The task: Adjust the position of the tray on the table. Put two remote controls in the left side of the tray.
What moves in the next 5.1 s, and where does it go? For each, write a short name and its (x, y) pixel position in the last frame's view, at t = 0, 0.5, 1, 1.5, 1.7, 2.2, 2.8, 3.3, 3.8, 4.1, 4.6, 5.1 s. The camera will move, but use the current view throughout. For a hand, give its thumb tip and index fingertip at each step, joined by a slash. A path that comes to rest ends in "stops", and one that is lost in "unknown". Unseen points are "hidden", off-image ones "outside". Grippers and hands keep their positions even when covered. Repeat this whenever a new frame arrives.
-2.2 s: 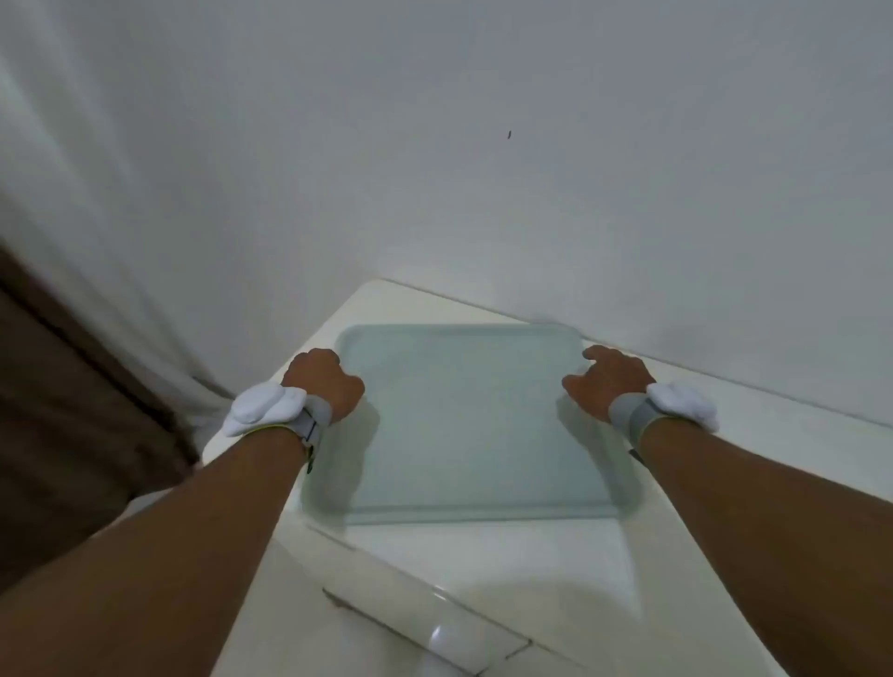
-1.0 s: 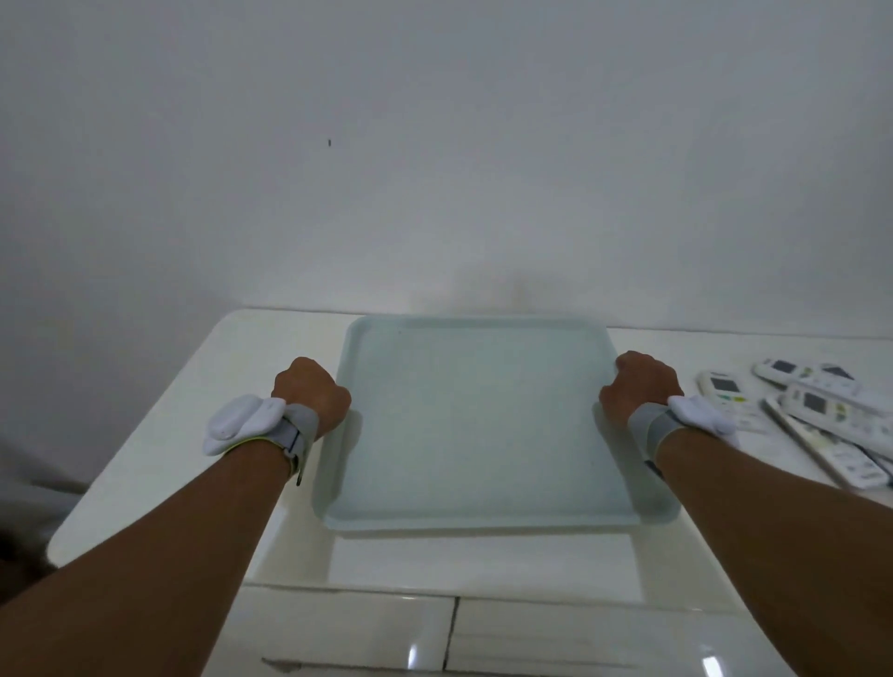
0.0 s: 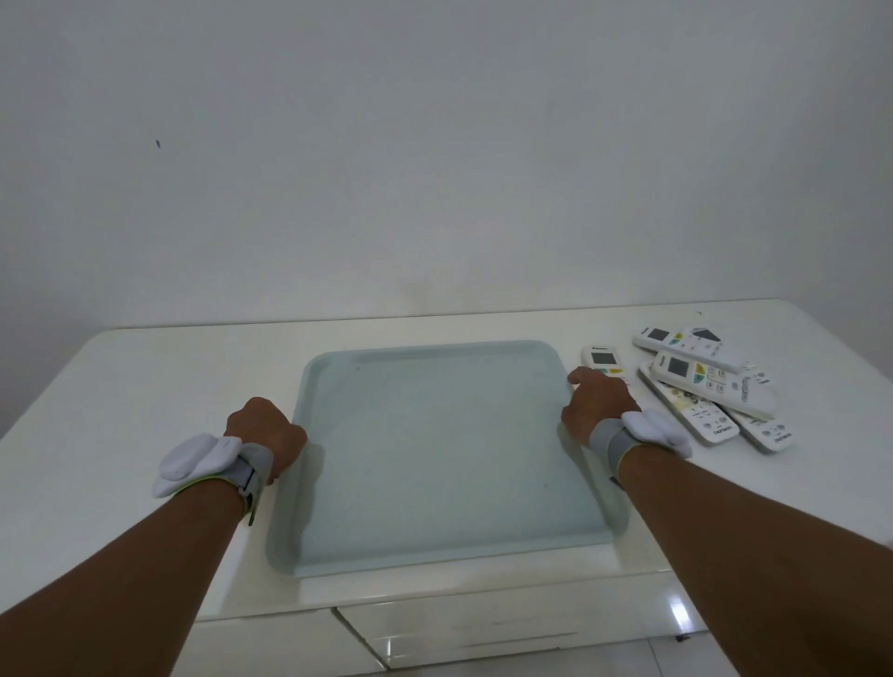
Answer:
white remote with green and yellow buttons: (604, 367) (604, 367) (604, 367) (606, 363) (615, 362) (518, 337) (348, 388) (331, 388) (327, 400) stops
white remote with green and yellow buttons: (712, 384) (712, 384) (712, 384) (705, 379) (711, 382) (651, 343) (486, 349) (430, 378) (393, 388) (370, 389) stops
left hand: (286, 444)/(285, 454) (449, 342)/(439, 344) (617, 366)/(612, 366) (642, 390)/(616, 372) (645, 391)/(623, 377) (542, 367)/(511, 350) (361, 417)/(340, 405) (348, 415)/(323, 406) (284, 395)/(289, 402) (272, 390)/(280, 376) (316, 376)/(312, 362) (530, 329)/(517, 322)
right hand: (575, 401)/(573, 380) (648, 329)/(649, 305) (727, 370)/(729, 352) (730, 396)/(723, 369) (739, 400)/(731, 372) (659, 366)/(667, 335) (485, 370)/(497, 344) (423, 399)/(440, 373) (380, 413)/(402, 387) (361, 399)/(374, 379) (400, 375)/(412, 354) (639, 325)/(647, 306)

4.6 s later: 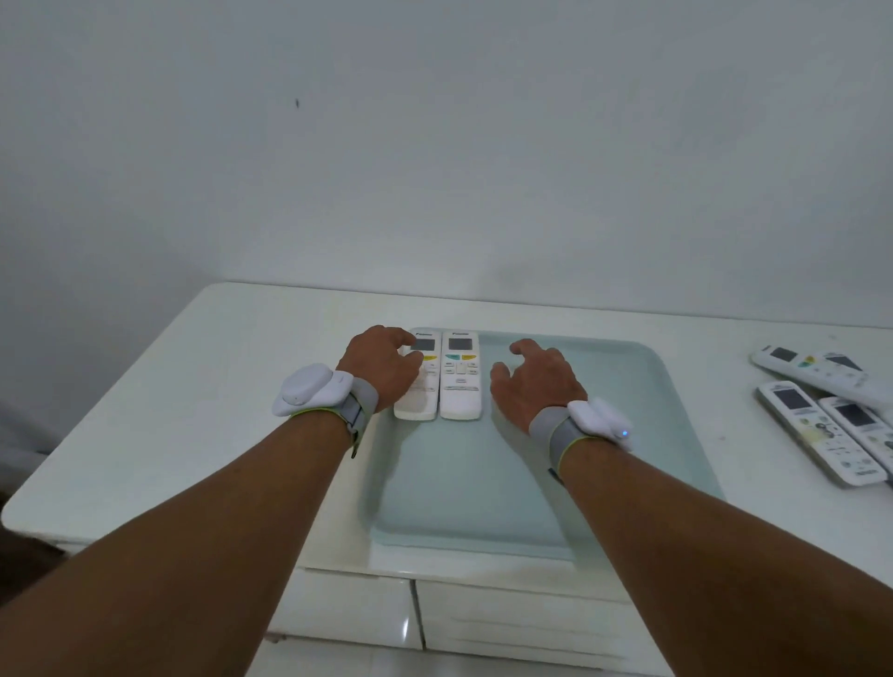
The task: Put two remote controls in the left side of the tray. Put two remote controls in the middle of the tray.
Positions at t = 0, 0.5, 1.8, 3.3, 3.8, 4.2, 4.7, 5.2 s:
white remote with green and yellow buttons: (820, 375) hidden hidden (576, 345) (523, 375) (505, 366) (504, 379) (504, 379)
white remote with dark buttons: (851, 366) (851, 366) (851, 366) (680, 339) (608, 359) (596, 366) (564, 378) (538, 379)
left hand: (418, 348)/(412, 334) (652, 329)/(632, 320) (889, 364)/(892, 365) (606, 380)/(587, 376) (548, 415)/(541, 415) (532, 398)/(515, 391) (496, 368)/(487, 374) (436, 362)/(438, 350)
right hand: (501, 360)/(512, 340) (782, 340)/(790, 320) outside (677, 352)/(685, 330) (604, 373)/(613, 349) (589, 381)/(599, 357) (555, 387)/(565, 367) (545, 382)/(541, 383)

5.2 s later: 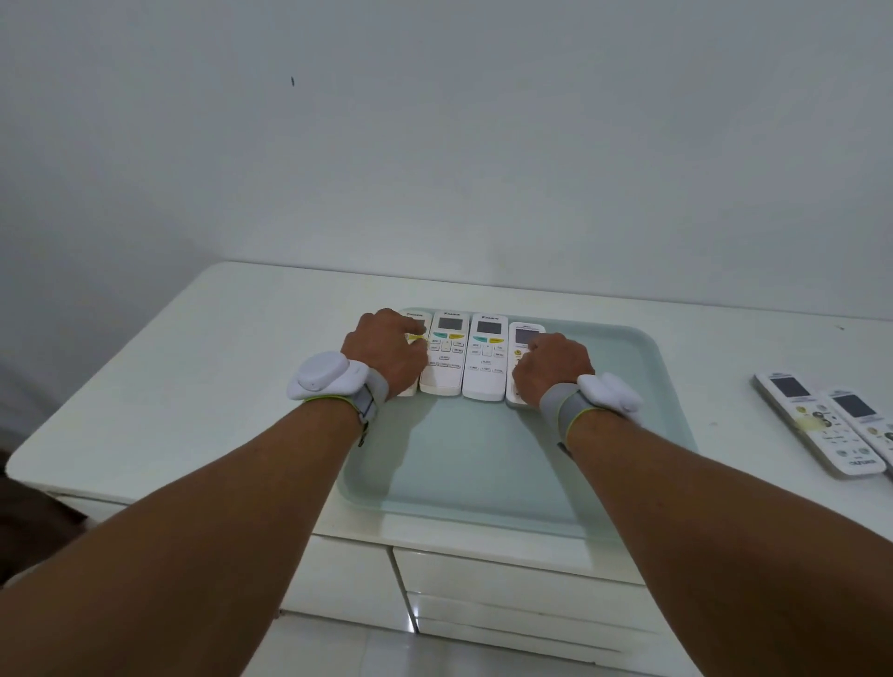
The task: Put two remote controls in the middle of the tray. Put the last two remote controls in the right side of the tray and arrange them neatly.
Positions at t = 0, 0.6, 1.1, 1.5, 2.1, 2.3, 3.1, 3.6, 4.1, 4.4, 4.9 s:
white remote with yellow stain: (818, 422) (818, 422) (818, 422) (832, 445) (790, 382) (771, 342) (582, 346) (580, 346) (574, 361) stops
white remote with dark buttons: (868, 423) (868, 423) (868, 423) (868, 423) (876, 439) (874, 431) (679, 335) (656, 347) (616, 368) (607, 370) (608, 363)
left hand: (420, 336)/(424, 326) (503, 333)/(496, 321) (753, 360)/(743, 372) (858, 431)/(867, 432) (832, 418)/(835, 416) (802, 384)/(799, 380) (606, 376)/(596, 367) (596, 370)/(595, 363) (524, 332)/(513, 341) (473, 340)/(469, 327) (429, 365)/(428, 339)
right hand: (531, 362)/(528, 363) (594, 327)/(594, 319) (860, 348)/(849, 332) outside outside (883, 447)/(884, 414) (674, 351)/(685, 322) (653, 362)/(662, 333) (609, 380)/(622, 356) (613, 371)/(614, 362) (621, 356)/(615, 356)

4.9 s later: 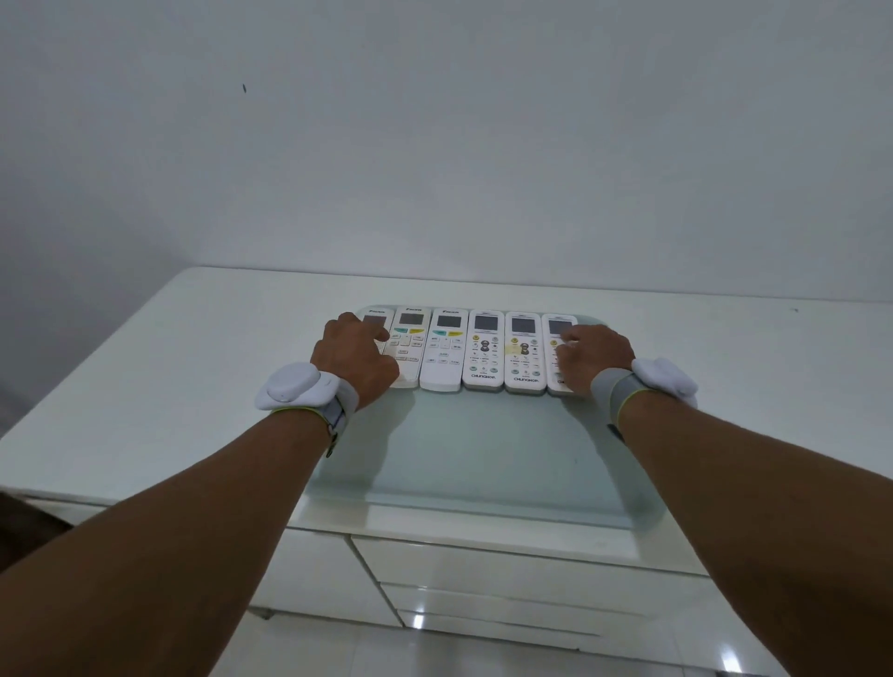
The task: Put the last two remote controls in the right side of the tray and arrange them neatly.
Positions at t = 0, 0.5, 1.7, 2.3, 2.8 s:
pale green tray: (481, 416) (481, 416) (481, 416) (476, 412) (525, 390)
left hand: (381, 358)/(383, 333) (378, 393)/(369, 346) (363, 395)/(356, 337) (331, 379)/(327, 385) (382, 366)/(383, 367)
right hand: (569, 343)/(567, 343) (519, 401)/(538, 339) (439, 388)/(458, 333) (615, 401)/(634, 382) (660, 379)/(671, 364)

